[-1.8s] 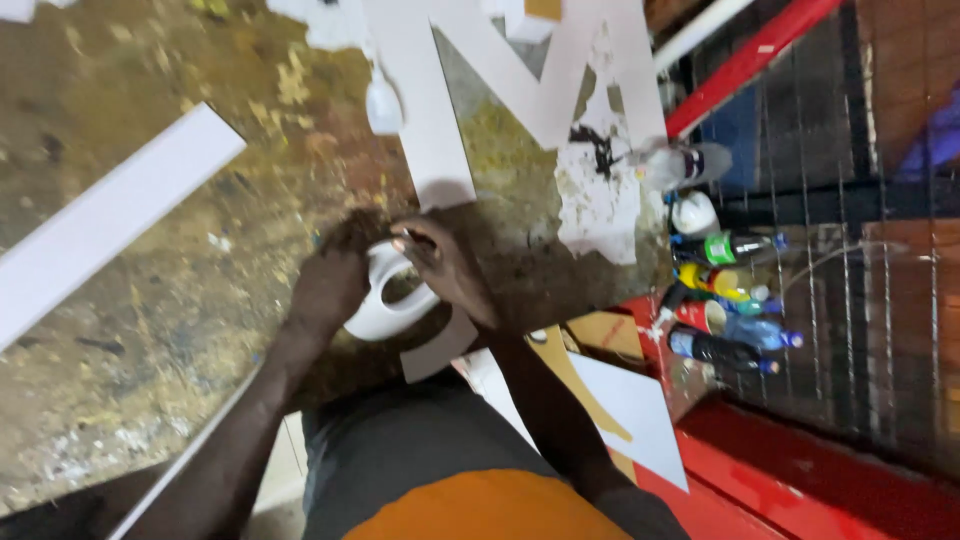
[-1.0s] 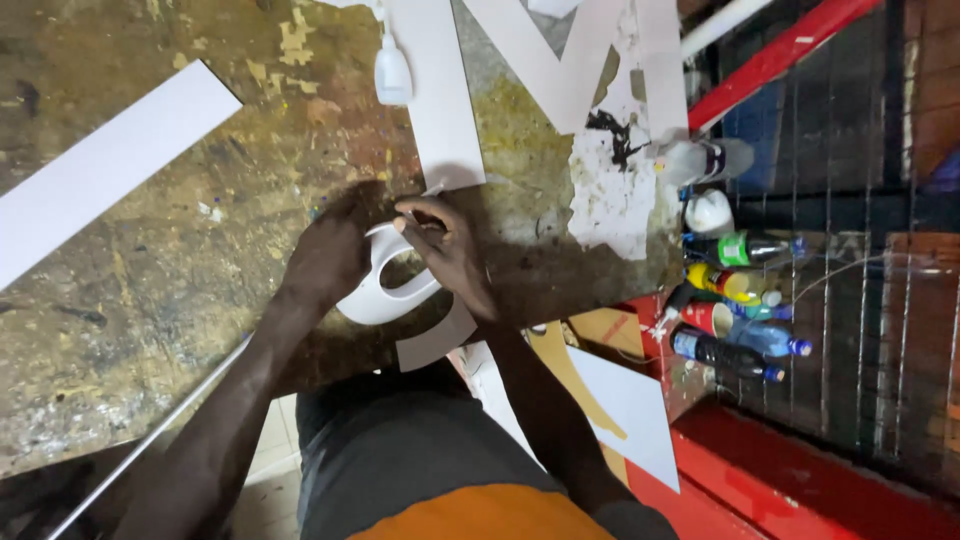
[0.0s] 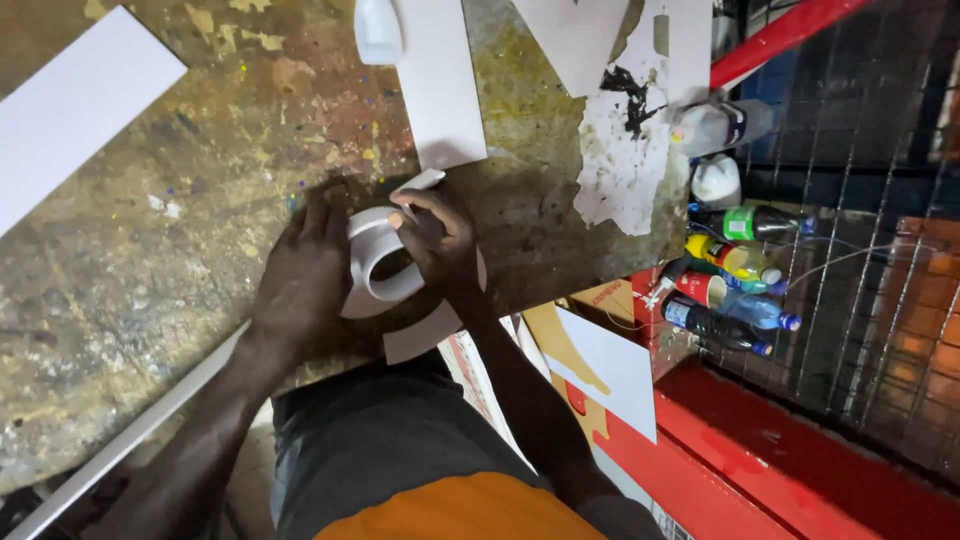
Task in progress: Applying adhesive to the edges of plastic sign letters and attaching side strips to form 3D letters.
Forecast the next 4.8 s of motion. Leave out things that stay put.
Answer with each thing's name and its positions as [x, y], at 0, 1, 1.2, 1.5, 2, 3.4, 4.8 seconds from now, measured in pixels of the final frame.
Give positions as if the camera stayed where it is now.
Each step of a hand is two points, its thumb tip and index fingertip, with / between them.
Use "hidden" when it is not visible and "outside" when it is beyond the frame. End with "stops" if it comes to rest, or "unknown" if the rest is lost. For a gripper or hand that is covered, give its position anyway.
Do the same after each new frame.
white plastic letter g: [398, 297] [395, 280] [400, 281] [408, 283] [411, 292] [396, 297] [372, 277]
long flexible white side strip: [231, 345] [242, 305] [247, 308] [226, 350] [220, 380] [140, 446] [337, 204]
left hand: [343, 262]/[342, 209] [343, 240]/[352, 217] [341, 237]/[352, 213] [346, 241]/[354, 210] [348, 228]/[349, 209] [346, 233]/[374, 189] [332, 209]/[355, 164]
right hand: [393, 215]/[393, 199] [403, 208]/[401, 195] [403, 203]/[403, 188] [410, 209]/[403, 195] [413, 218]/[403, 199] [407, 235]/[397, 215] [376, 200]/[378, 190]

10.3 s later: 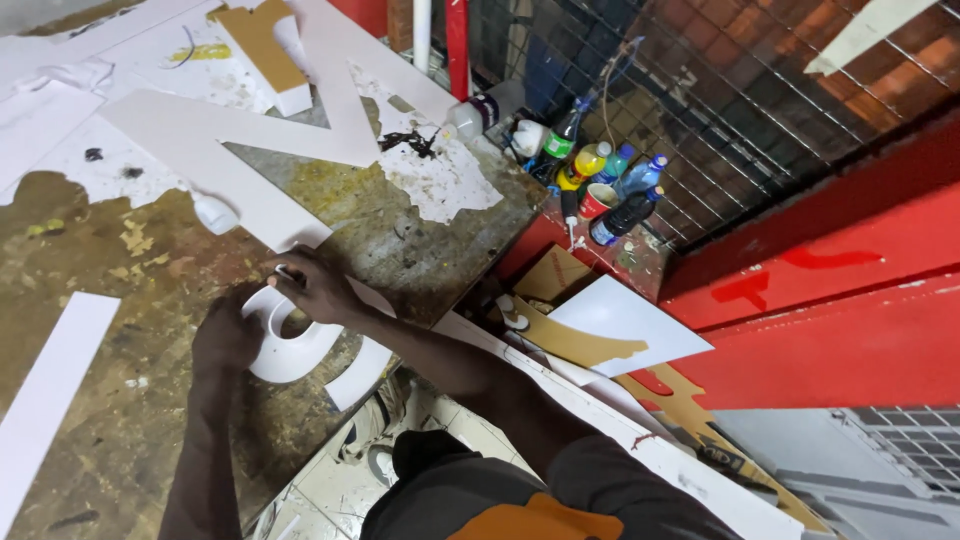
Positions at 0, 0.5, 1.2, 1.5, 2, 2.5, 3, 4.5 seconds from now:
white plastic letter g: [312, 343] [319, 342] [327, 333] [330, 344] [326, 337] [341, 335] [333, 345] [336, 344]
long flexible white side strip: [257, 299] [261, 297] outside [203, 473] [207, 458] [206, 471] [187, 501] [209, 494]
small white glue bottle: [214, 212] [214, 212] [214, 212] [214, 212] [248, 212] [314, 266] [286, 281] [291, 284]
left hand: [256, 311]/[258, 281] [262, 307]/[262, 282] [261, 319]/[261, 289] [252, 339]/[261, 291] [259, 328]/[257, 294] [266, 332]/[266, 308] [258, 340]/[262, 323] [269, 354]/[264, 325]
right hand: [268, 280]/[261, 264] [271, 277]/[264, 265] [273, 207]/[275, 198] [200, 208]/[207, 171] [242, 209]/[239, 194] [301, 276]/[309, 266] [277, 289]/[279, 278] [278, 287]/[285, 280]

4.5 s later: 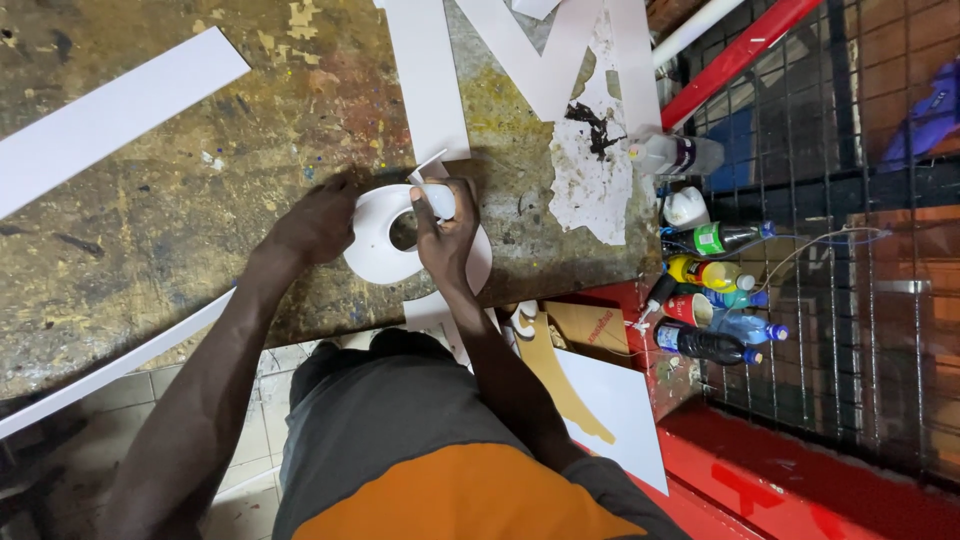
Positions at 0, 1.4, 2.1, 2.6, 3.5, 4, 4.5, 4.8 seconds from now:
long flexible white side strip: [214, 309] [261, 306] [255, 296] [281, 262] [288, 249] [285, 249] [286, 274] [276, 282]
small white glue bottle: [435, 201] [400, 135] [370, 122] stops
left hand: [348, 226]/[360, 192] [357, 223]/[368, 192] [353, 214]/[364, 197] [354, 226]/[365, 192] [359, 247]/[372, 218] [359, 217]/[371, 188] [369, 220]/[374, 188] [373, 217]/[373, 191]
right hand: [416, 189]/[426, 186] [375, 144]/[387, 115] [398, 190]/[399, 164] [413, 187]/[406, 167] [429, 183]/[429, 184] [417, 175]/[406, 179] [385, 186]/[366, 164] [382, 191]/[367, 172]

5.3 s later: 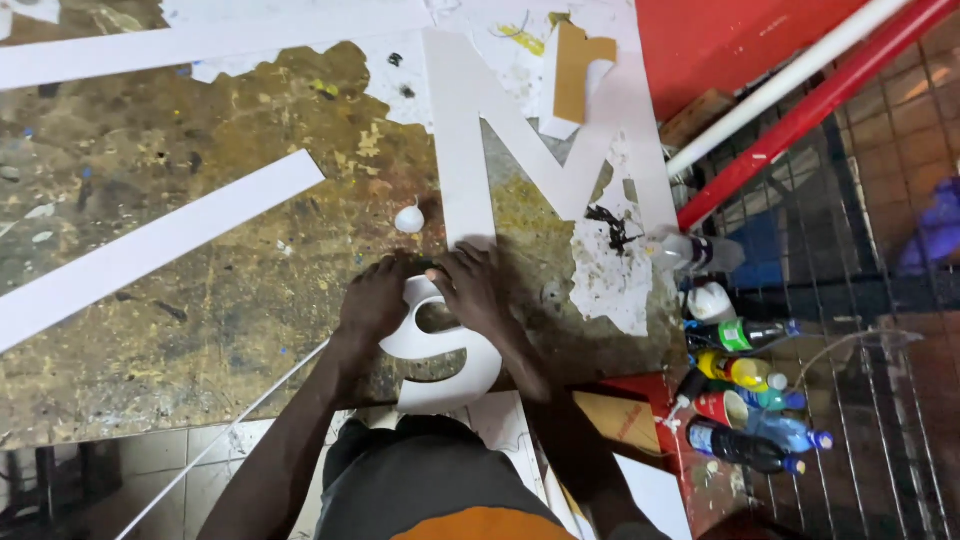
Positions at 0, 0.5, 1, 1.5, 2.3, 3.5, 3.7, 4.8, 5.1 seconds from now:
right hand: [429, 271]/[438, 266] [446, 274]/[442, 276] [416, 270]/[434, 277] [420, 276]/[435, 277] [448, 257]/[443, 259] [443, 297]/[429, 281] [446, 290]/[433, 283] [436, 287]/[420, 268] [437, 283]/[429, 280]

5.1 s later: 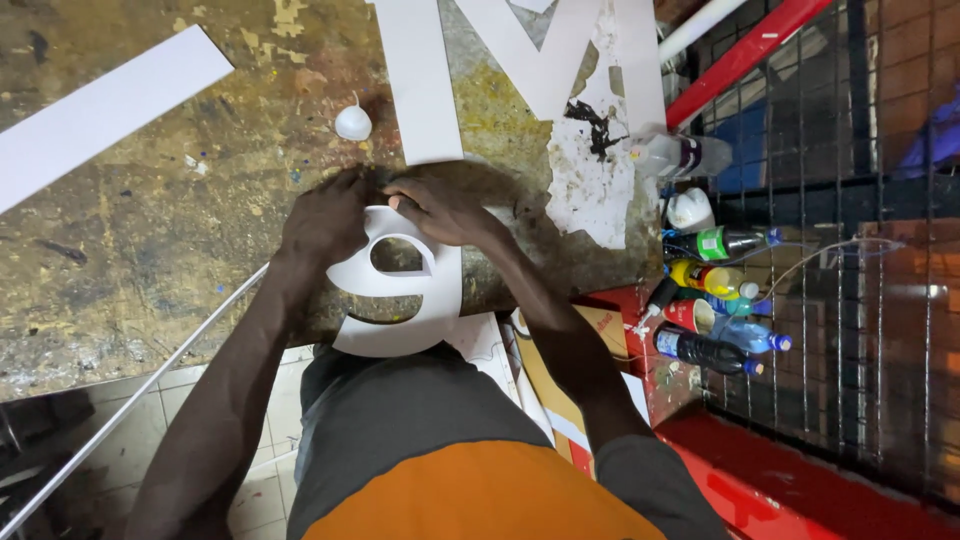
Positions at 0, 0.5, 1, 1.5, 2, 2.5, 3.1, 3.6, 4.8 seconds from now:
right hand: [394, 198]/[385, 194] [389, 201]/[377, 184] [389, 202]/[381, 194] [425, 175]/[407, 173] [421, 184]/[412, 168] [426, 175]/[413, 166] [413, 191]/[391, 172] [414, 193]/[405, 170] [405, 221]/[395, 196]

